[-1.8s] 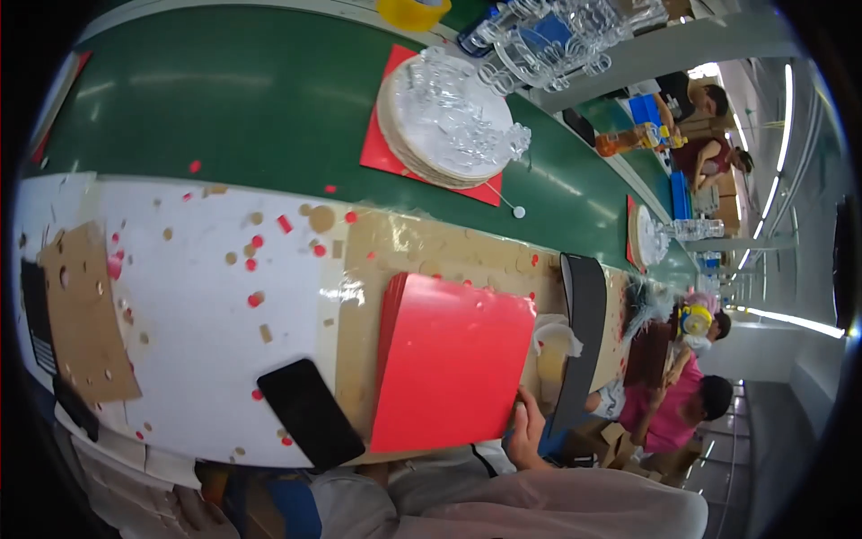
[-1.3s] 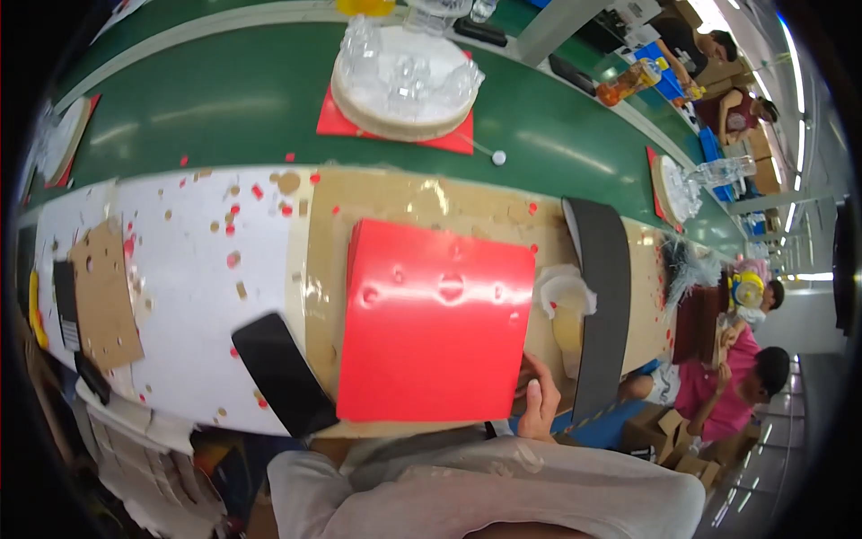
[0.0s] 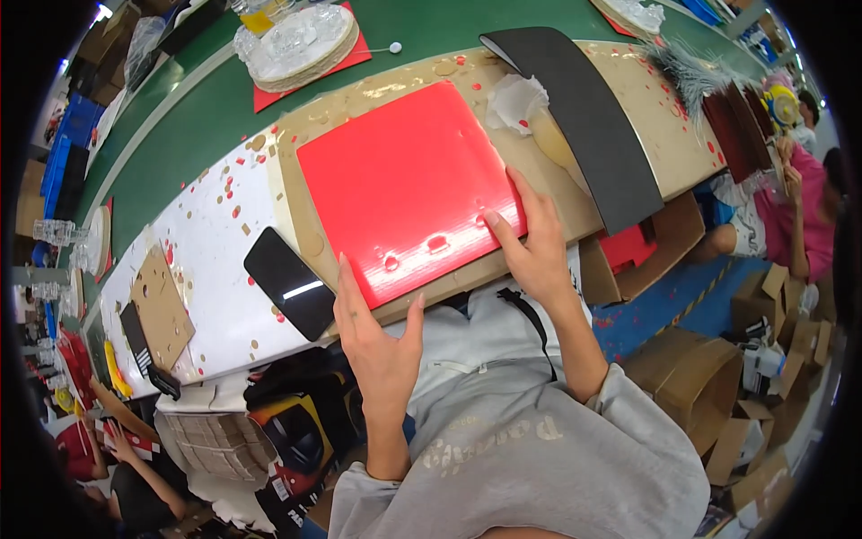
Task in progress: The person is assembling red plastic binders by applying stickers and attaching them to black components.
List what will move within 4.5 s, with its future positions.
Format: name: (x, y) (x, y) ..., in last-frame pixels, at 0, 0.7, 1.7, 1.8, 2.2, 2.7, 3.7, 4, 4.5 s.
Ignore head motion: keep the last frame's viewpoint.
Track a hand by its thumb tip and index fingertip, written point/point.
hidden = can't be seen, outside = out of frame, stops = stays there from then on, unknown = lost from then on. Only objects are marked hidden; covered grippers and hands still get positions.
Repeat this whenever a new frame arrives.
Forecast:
black foam sticker sheet: (589, 119) (589, 119) (589, 119) (577, 122) (389, 156) (394, 308) (433, 393) (434, 404) (415, 395)
left hand: (413, 301)/(347, 260) (400, 294)/(368, 272) (373, 330)/(335, 312) (392, 334)/(365, 315) (395, 372)/(400, 261) (372, 343)/(322, 309) (428, 371)/(407, 339) (424, 387)/(408, 370) (404, 376)/(389, 347)
right hand: (489, 214)/(512, 169) (396, 130)/(381, 115) (627, 135)/(653, 123) (625, 162)/(640, 153) (569, 329)/(579, 295) (485, 299)/(479, 231) (460, 352)/(450, 345) (464, 372)/(459, 364) (441, 363)/(436, 357)

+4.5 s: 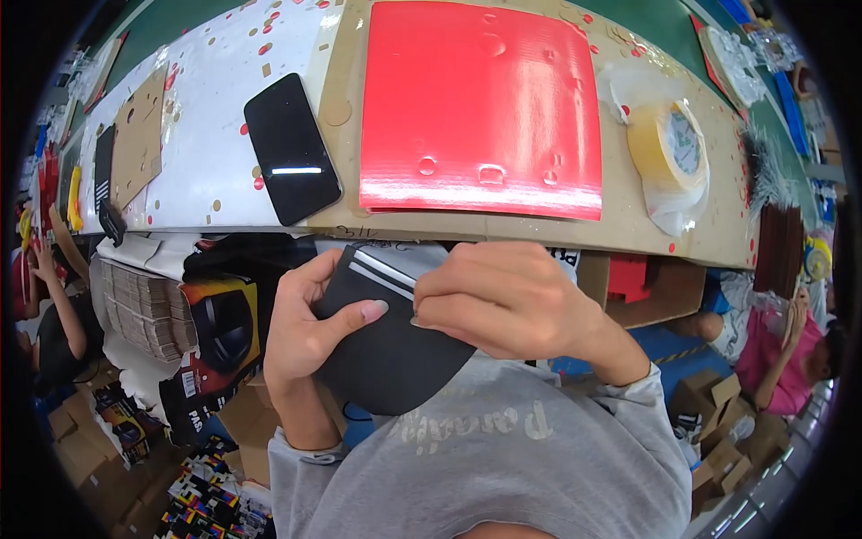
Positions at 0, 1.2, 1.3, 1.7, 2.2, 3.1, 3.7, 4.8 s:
black foam sticker sheet: (384, 337) (429, 274) (427, 273) (431, 274) (432, 275) (437, 276) (436, 275) (405, 315)
glossy red sheet: (482, 110) (482, 110) (482, 110) (482, 110) (485, 114) (491, 100) (480, 105) (739, 147)
small black foam sticker: hidden (422, 128) (415, 130) (415, 130) (415, 130) (415, 130) (415, 130) (659, 181)
left hand: (381, 310)/(376, 267) (415, 269)/(408, 182) (405, 267)/(402, 184) (407, 267)/(400, 186) (413, 263)/(397, 177) (414, 265)/(398, 179) (418, 264)/(394, 180) (391, 308)/(381, 264)
right hand: (437, 314)/(438, 306) (437, 121)/(435, 102) (451, 107)/(447, 86) (492, 28)/(485, 7) (500, 19)/(491, 2) outside (449, 199)/(426, 175) unknown

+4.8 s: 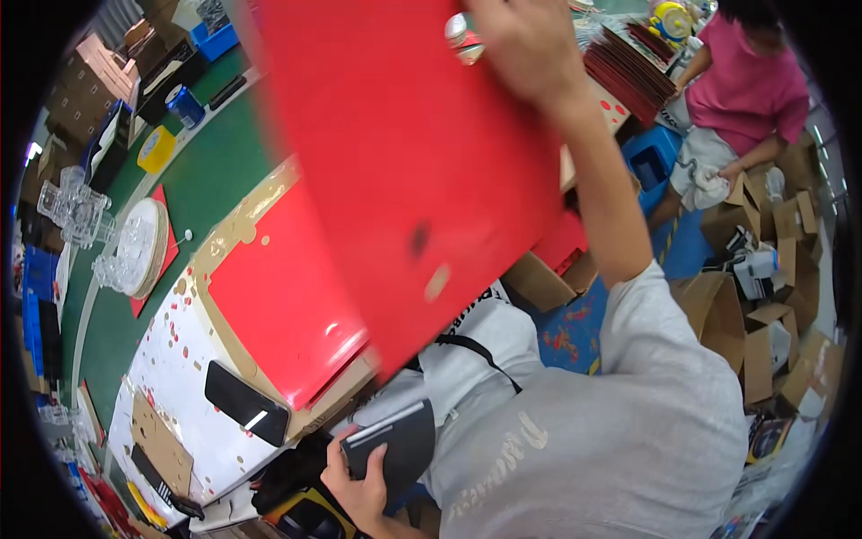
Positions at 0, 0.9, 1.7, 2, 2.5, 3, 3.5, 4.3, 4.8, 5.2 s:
black foam sticker sheet: (400, 442) (382, 411) (400, 460) (387, 425) (371, 401) (370, 400) (376, 398) (377, 398) (378, 387) (374, 406)
glossy red sheet: (411, 162) (527, 133) stops
glossy red sheet: (285, 294) (285, 294) (285, 294) (285, 294) (285, 294) (285, 294) (301, 299) (302, 296) (295, 296) (227, 289)
small black foam sticker: (419, 240) (528, 157) stops
small black foam sticker: hidden hidden hidden (301, 320) (291, 338) (290, 337) (285, 335) (285, 335) (285, 335) (271, 335)
left hand: (379, 448)/(349, 429) (334, 379)/(327, 377) (377, 447)/(366, 443) (368, 431)/(350, 425) (352, 408)/(322, 384) (354, 408)/(320, 380) (355, 405)/(323, 378) (359, 402)/(322, 377) (361, 398)/(343, 395) (354, 425)/(336, 422)
right hand: outside (403, 358)/(369, 362) (429, 437)/(418, 428) (311, 312)/(312, 302) (290, 330)/(293, 318) (287, 325)/(285, 309) (273, 224)/(263, 195) (253, 215)/(258, 187) (253, 234)/(237, 193) (216, 101)/(262, 86)

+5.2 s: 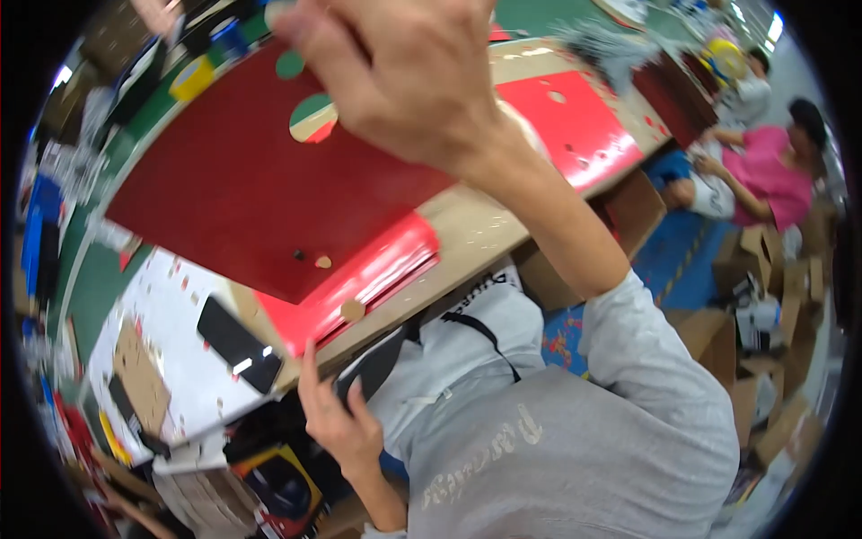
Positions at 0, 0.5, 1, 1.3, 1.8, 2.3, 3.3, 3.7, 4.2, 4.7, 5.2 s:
black foam sticker sheet: (374, 364) (361, 399) (352, 379) (358, 386) (383, 413) (364, 411) (374, 360) (373, 355) (380, 348) (389, 347) (393, 346)
glossy red sheet: (276, 182) (583, 135) (576, 131) stops
glossy red sheet: (357, 286) (357, 286) (357, 286) (357, 286) (357, 286) (357, 286) (357, 286) (357, 286) (331, 232) (320, 228) (314, 228)
small black foam sticker: (299, 255) (572, 159) stops
left hand: (349, 380)/(332, 373) (326, 404)/(294, 378) (305, 362)/(297, 348) (310, 362)/(306, 353) (341, 386)/(338, 379) (319, 389)/(319, 376) (356, 360)/(328, 333) (353, 358)/(323, 325) (359, 348)/(324, 311) (361, 347)/(329, 316) (361, 341)/(335, 326)
right hand: (303, 9)/(353, 8) (562, 61)/(564, 58) (406, 330)/(368, 320) (390, 346)/(358, 339) (412, 375)/(405, 366) (395, 379)/(381, 372) (299, 276)/(305, 265) (300, 273)/(297, 257) (306, 156)/(291, 147) (292, 165)/(278, 130) (274, 142)/(275, 125)

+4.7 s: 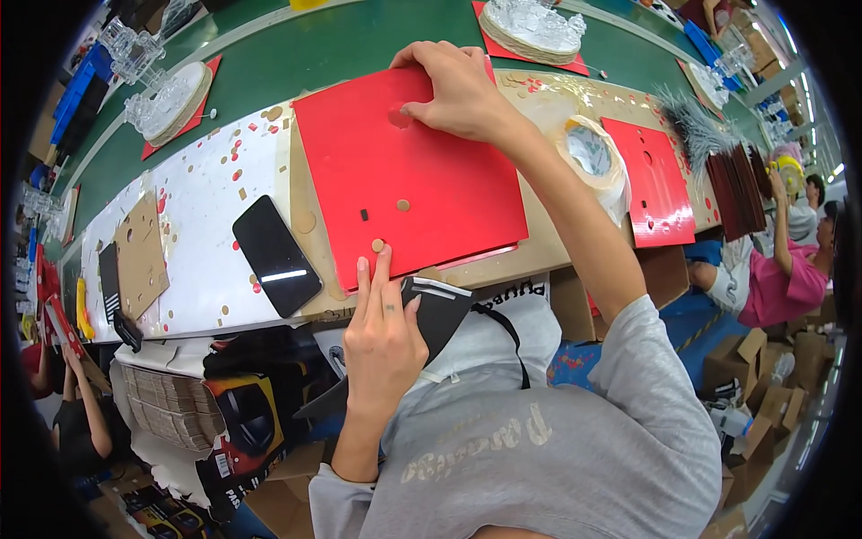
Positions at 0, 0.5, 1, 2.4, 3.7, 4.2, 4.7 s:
black foam sticker sheet: (436, 313) (441, 313) (430, 328) (431, 330) (384, 360) (398, 333) (411, 323)
glossy red sheet: (411, 175) (410, 171) (417, 170) (654, 181) stops
small black foam sticker: hidden hidden hidden hidden (396, 221) (356, 214) (372, 217)
left hand: (406, 304)/(390, 261) (410, 297)/(392, 273) (394, 306)/(382, 276) (378, 277)/(374, 260) (354, 321)/(354, 299) (380, 312)/(374, 253) (386, 310)/(379, 256)
right hand: (405, 106)/(402, 69) (406, 75)/(410, 61) (408, 77)/(402, 63) (483, 285)/(461, 265) (400, 224)/(406, 210) (375, 211)/(377, 202) (405, 107)/(401, 92)

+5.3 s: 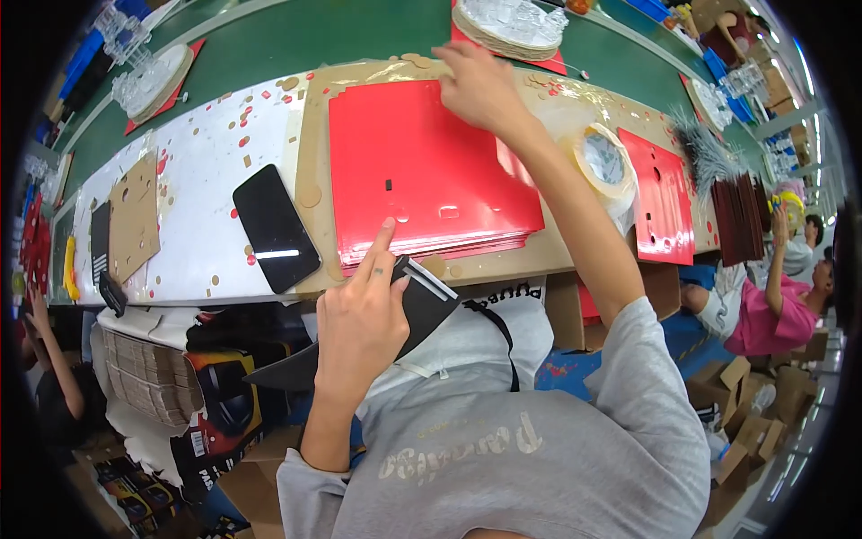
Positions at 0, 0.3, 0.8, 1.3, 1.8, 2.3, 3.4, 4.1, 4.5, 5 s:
black foam sticker sheet: (420, 305) (424, 305) (425, 300) (420, 300) (418, 303) (409, 341) (444, 299) (417, 332) (385, 331) (371, 327)
glossy red sheet: (434, 167) (436, 166) (432, 152) (420, 165) (423, 156) (553, 139) (659, 198) stops
small black foam sticker: (388, 185) (388, 185) (388, 185) (388, 185) (388, 185) (544, 222) (648, 216) stops
left hand: (394, 284)/(391, 228) (398, 289)/(388, 251) (399, 291)/(393, 252) (394, 294)/(387, 286) (390, 296)/(382, 285) (378, 349)/(368, 330) (379, 243)/(376, 233) (370, 274)/(370, 256) (329, 275)/(335, 261) (327, 273)/(332, 262)
right hand: (444, 80)/(434, 54) (443, 85)/(427, 70) (437, 87)/(424, 44) (427, 92)/(410, 51) (425, 58)/(409, 45) (590, 27)/(599, 43) (500, 263)/(474, 242) (491, 308)/(488, 297) (463, 306)/(441, 292) (456, 309)/(451, 299)

